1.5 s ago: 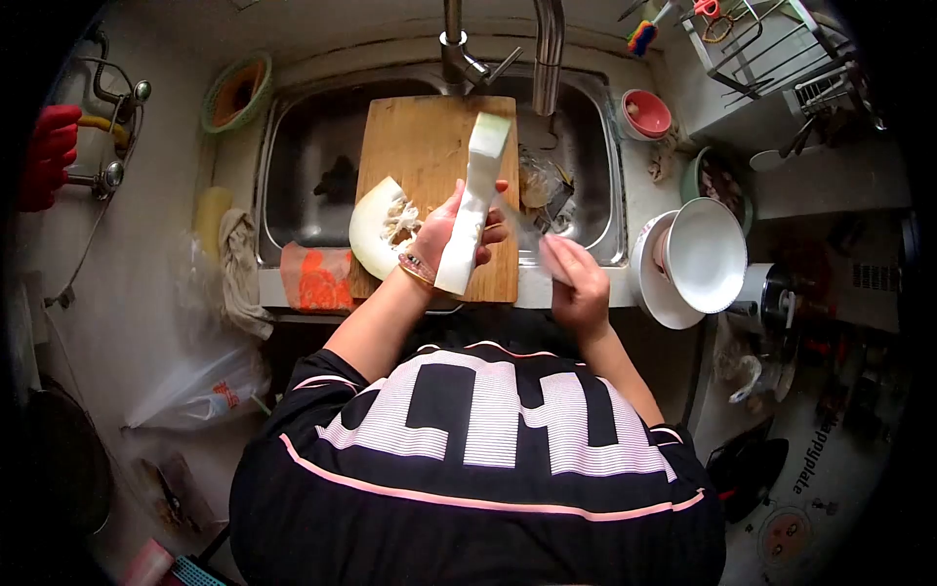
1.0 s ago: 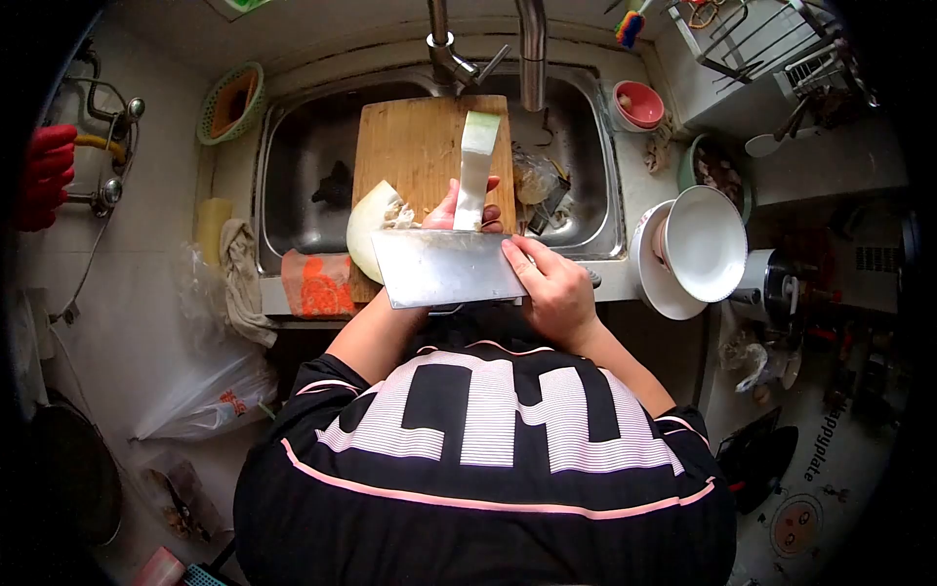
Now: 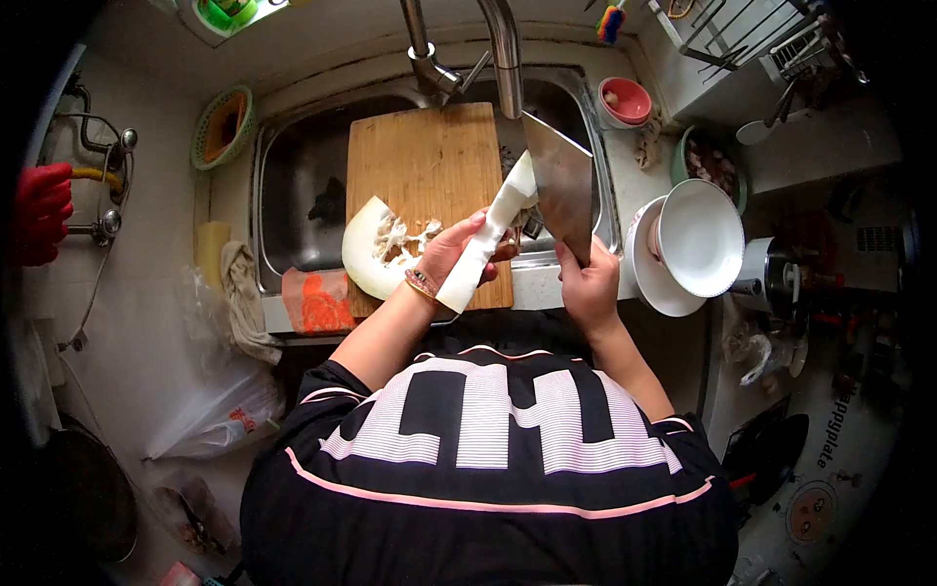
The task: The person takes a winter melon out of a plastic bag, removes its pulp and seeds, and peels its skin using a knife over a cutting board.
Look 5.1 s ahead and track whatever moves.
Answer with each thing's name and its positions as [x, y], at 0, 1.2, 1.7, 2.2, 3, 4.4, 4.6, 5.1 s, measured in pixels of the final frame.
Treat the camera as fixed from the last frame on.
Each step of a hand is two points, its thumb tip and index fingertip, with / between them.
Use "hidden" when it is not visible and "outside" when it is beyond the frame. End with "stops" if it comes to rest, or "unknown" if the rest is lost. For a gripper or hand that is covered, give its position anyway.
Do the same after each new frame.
steel cleaver: [561, 188] [470, 234] [535, 204] [466, 252] [549, 200] [519, 218] [542, 193] [479, 250]
winter melon slice: [489, 231] [490, 195] [496, 232] [482, 199] [495, 229] [483, 234] [473, 203] [469, 189]
left hand: [469, 209]/[504, 217] [500, 242]/[512, 229] [524, 277]/[510, 235] [470, 249]/[483, 227] [511, 228]/[507, 214] [477, 245]/[487, 225] [468, 212]/[480, 187] [458, 219]/[477, 207]
right hand: [561, 246]/[562, 236] [547, 251]/[529, 219] [567, 246]/[560, 228] [541, 263]/[530, 229] [570, 255]/[562, 237] [558, 254]/[550, 236] [559, 250]/[555, 234] [541, 259]/[538, 226]

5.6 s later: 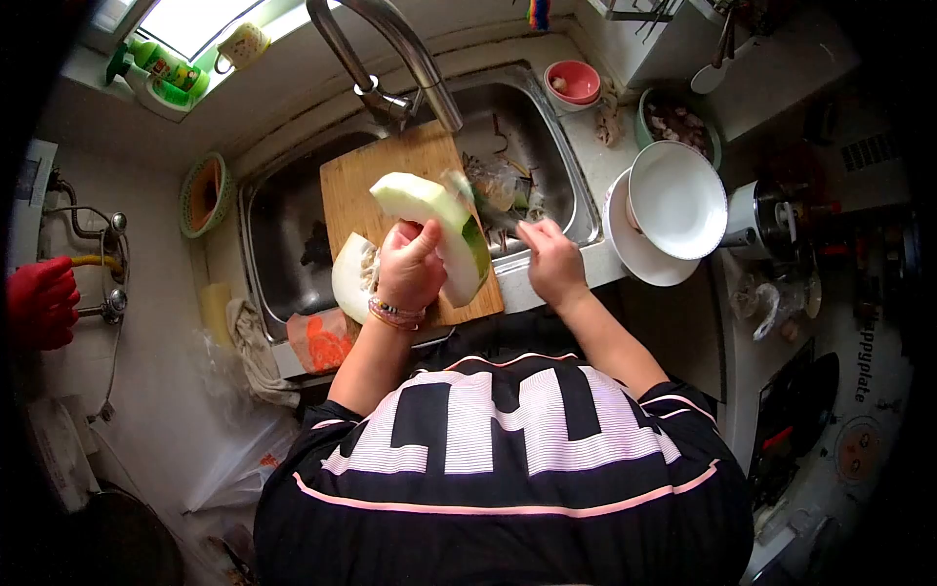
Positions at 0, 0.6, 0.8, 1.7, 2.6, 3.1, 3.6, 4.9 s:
steel cleaver: [490, 208] [446, 251] [454, 243] [435, 261] [427, 268] [448, 243] [427, 267] [487, 208]
winter melon slice: [444, 227] [431, 199] [433, 196] [432, 206] [431, 207] [429, 208] [419, 198] [407, 187]
left hand: [432, 224]/[442, 207] [411, 208]/[423, 198] [395, 212]/[423, 195] [395, 188]/[419, 198] [389, 177]/[414, 187] [380, 194]/[408, 196] [366, 181]/[411, 182] [349, 175]/[377, 166]
right hand: [534, 242]/[520, 226] [516, 259]/[498, 228] [524, 257]/[508, 225] [502, 262]/[494, 231] [495, 263]/[489, 232] [513, 253]/[506, 234] [494, 262]/[487, 230] [530, 248]/[521, 228]

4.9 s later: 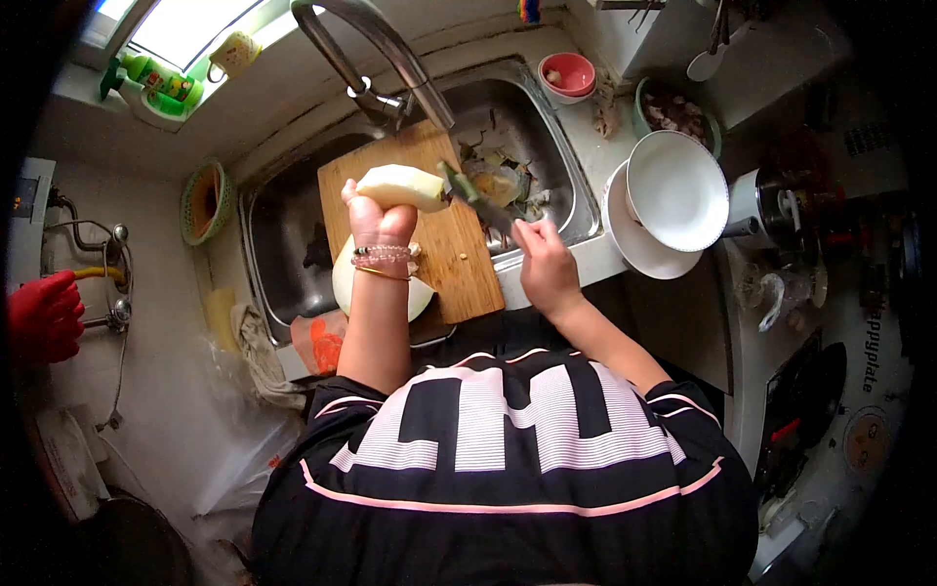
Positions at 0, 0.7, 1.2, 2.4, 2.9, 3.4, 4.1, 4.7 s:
steel cleaver: [483, 205] [435, 223] [491, 195] [500, 210] [477, 216] [471, 232] [478, 233] [489, 218]
winter melon slice: [403, 188] [428, 174] [397, 187] [412, 158] stops
winter melon slice: [347, 283] [347, 283] [347, 283] [347, 283] [344, 302] [350, 306] [352, 306] [348, 273]
left hand: [345, 178]/[372, 167] [358, 183]/[399, 167] [338, 174]/[369, 163] [397, 289]/[394, 247] [362, 286]/[331, 273] [369, 269]/[338, 250] [374, 260]/[360, 249] [358, 256]/[349, 240]
right hand: [528, 244]/[518, 224] [501, 243]/[499, 207] [531, 248]/[520, 234] [536, 259]/[527, 242] [521, 257]/[505, 243] [522, 264]/[507, 252] [532, 270]/[517, 252] [523, 262]/[517, 233]

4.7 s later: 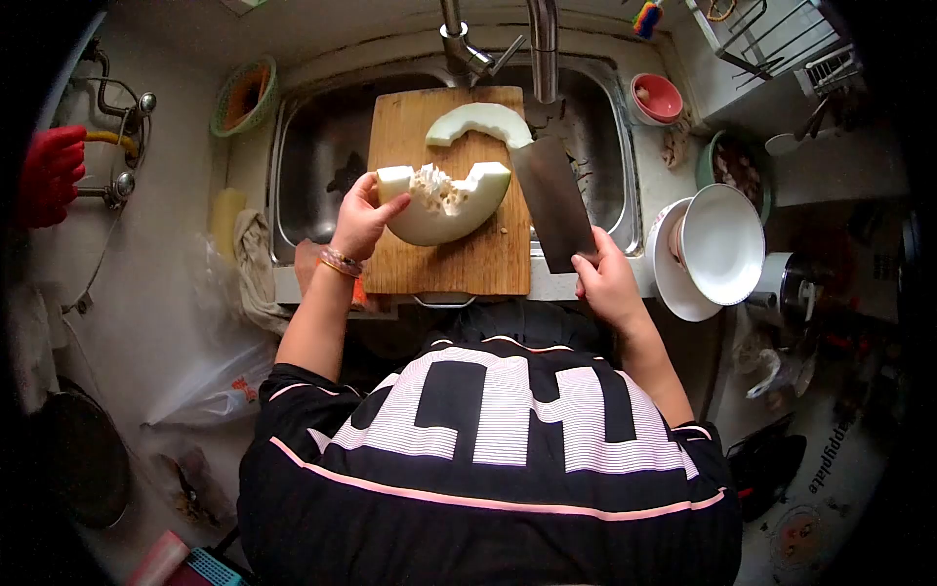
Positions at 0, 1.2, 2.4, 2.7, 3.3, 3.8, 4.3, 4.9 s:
steel cleaver: [553, 204] [496, 211] [483, 239] [476, 237] [449, 223] [464, 201] [457, 217] [468, 216]
winter melon slice: [442, 209] [411, 216] [464, 190] [476, 192] [504, 196] [506, 192] stops
left hand: [407, 195]/[400, 176] [422, 229]/[406, 205] [435, 234]/[418, 217] [437, 237]/[421, 218] [442, 246]/[424, 225] [441, 239]/[425, 216] [442, 239]/[429, 216] [444, 231]/[428, 208]
right hand: [574, 258]/[575, 228] [520, 247]/[525, 241] [540, 290]/[536, 278] [535, 290]/[534, 280] [502, 273]/[503, 262] [518, 258]/[520, 252] [510, 262]/[511, 256] [522, 265]/[524, 259]

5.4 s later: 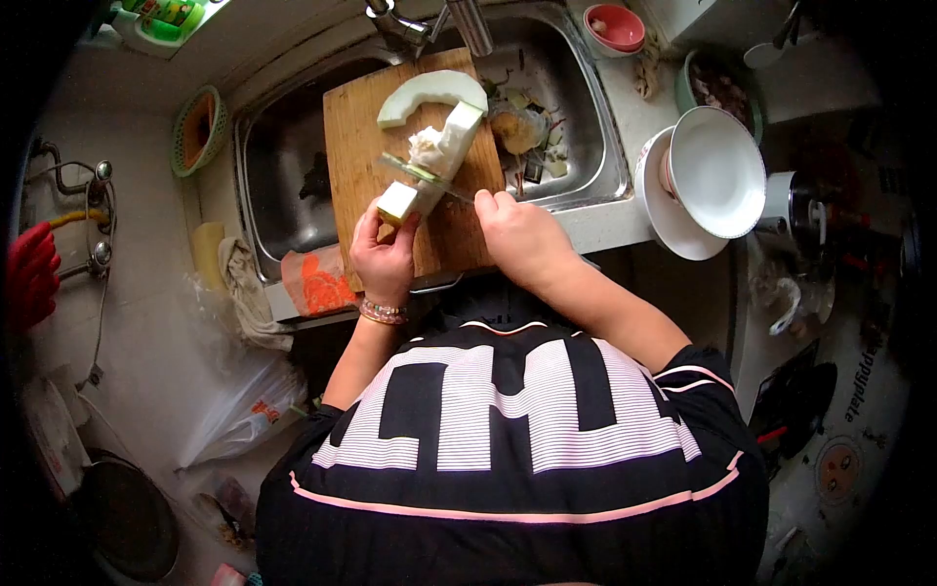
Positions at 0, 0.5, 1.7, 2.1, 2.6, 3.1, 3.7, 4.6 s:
steel cleaver: [427, 179] [434, 184] [463, 148] [466, 164] [478, 152] [512, 113] [530, 110] [541, 157]
winter melon slice: [436, 164] [437, 163] [446, 169] [445, 168] [441, 166] [439, 164] [445, 162] [406, 162]
left hand: [413, 215]/[391, 195] [419, 214]/[394, 191] [430, 212]/[404, 187] [428, 208]/[403, 182] [423, 200]/[397, 176] [420, 194]/[391, 168] [419, 197]/[394, 167] [408, 226]/[377, 187]
right hand: [491, 219]/[494, 212] [496, 218]/[497, 211] [528, 204]/[528, 199] [524, 208]/[524, 203] [550, 204]/[542, 190] [564, 171]/[563, 167] [587, 174]/[586, 170] [569, 205]/[570, 200]

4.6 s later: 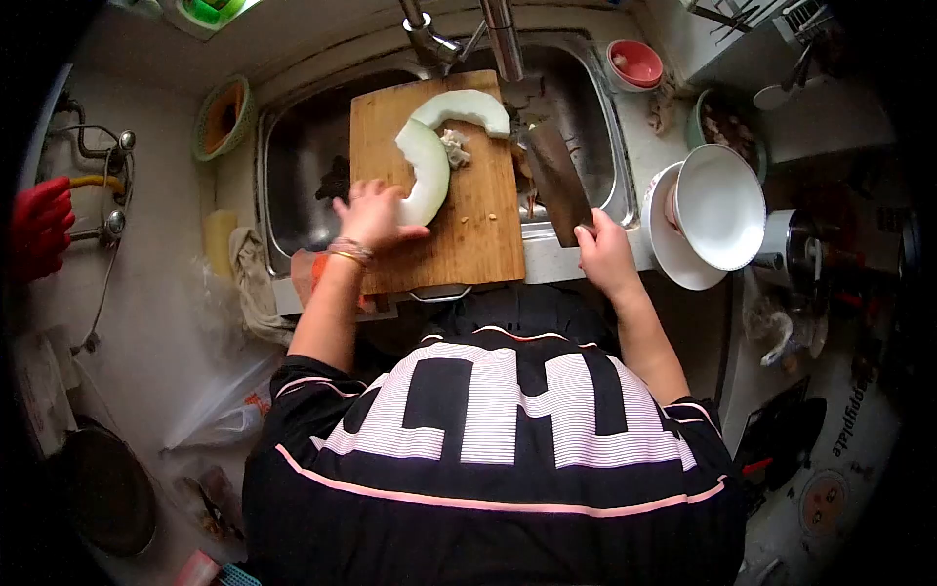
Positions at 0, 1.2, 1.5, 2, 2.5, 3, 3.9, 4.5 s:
steel cleaver: [556, 182] [470, 247] [467, 233] [459, 215] [509, 159] [465, 222] [473, 204] [482, 194]
winter melon slice: [427, 174] [468, 197] [485, 179] [453, 167] [435, 219] [491, 175] [464, 200] [472, 227]
left hand: [423, 235]/[397, 195] [443, 210]/[481, 196] [470, 242]/[476, 203] [463, 259]/[460, 237] [436, 283]/[434, 243] [468, 275]/[466, 248] [474, 261]/[463, 240] [471, 270]/[463, 225]
right hand: [578, 229]/[580, 225] [548, 235]/[534, 204] [545, 225]/[535, 192] [541, 206]/[522, 174] [557, 199]/[546, 184] [545, 227]/[531, 189] [549, 224]/[539, 187] [547, 222]/[540, 188]

